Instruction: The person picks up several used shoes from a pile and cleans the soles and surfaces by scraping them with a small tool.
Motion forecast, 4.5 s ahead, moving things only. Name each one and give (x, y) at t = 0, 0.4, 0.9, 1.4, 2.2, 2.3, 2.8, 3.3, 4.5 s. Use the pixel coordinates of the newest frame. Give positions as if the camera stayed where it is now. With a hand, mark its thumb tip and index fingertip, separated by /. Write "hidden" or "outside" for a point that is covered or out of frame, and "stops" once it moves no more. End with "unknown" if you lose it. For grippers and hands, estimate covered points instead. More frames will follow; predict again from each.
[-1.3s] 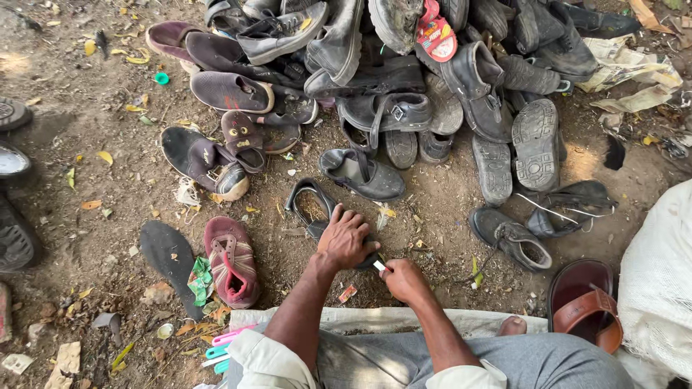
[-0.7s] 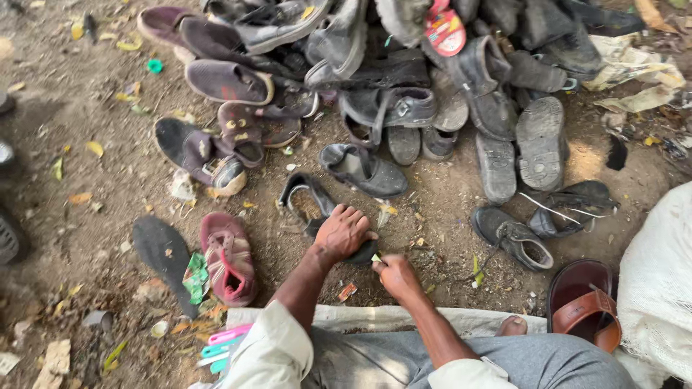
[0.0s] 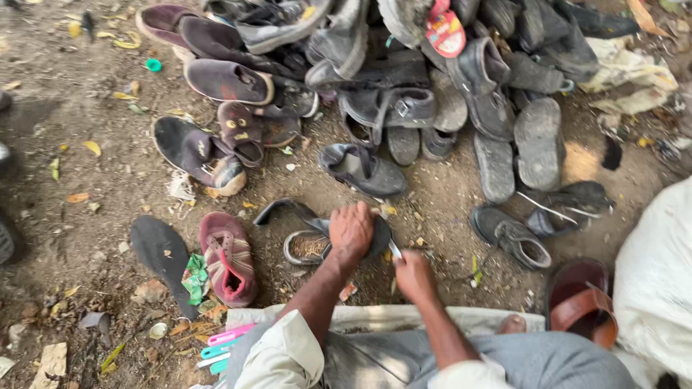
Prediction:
black strap shoe: (330, 240) (335, 240) (338, 236) (353, 238) (338, 241) (334, 243) (335, 243) (337, 245) (320, 238)
small metal knife: (395, 251) (388, 271) (378, 267) (390, 248) (371, 262) (362, 282) (360, 280) (365, 280) (394, 234)
left hand: (375, 213)/(364, 215) (375, 206)/(363, 211) (370, 199)/(360, 212) (383, 212)/(362, 201) (392, 227)/(385, 201) (392, 227)/(385, 201) (393, 227)/(385, 200) (396, 223)/(384, 197) (346, 231)/(330, 195)
right hand: (394, 258)/(398, 263) (390, 268)/(394, 276) (378, 278)/(377, 287) (388, 252)/(383, 253) (366, 271)/(363, 275) (364, 282)/(364, 288) (362, 293)/(358, 300) (363, 287)/(357, 293) (399, 252)/(400, 244)

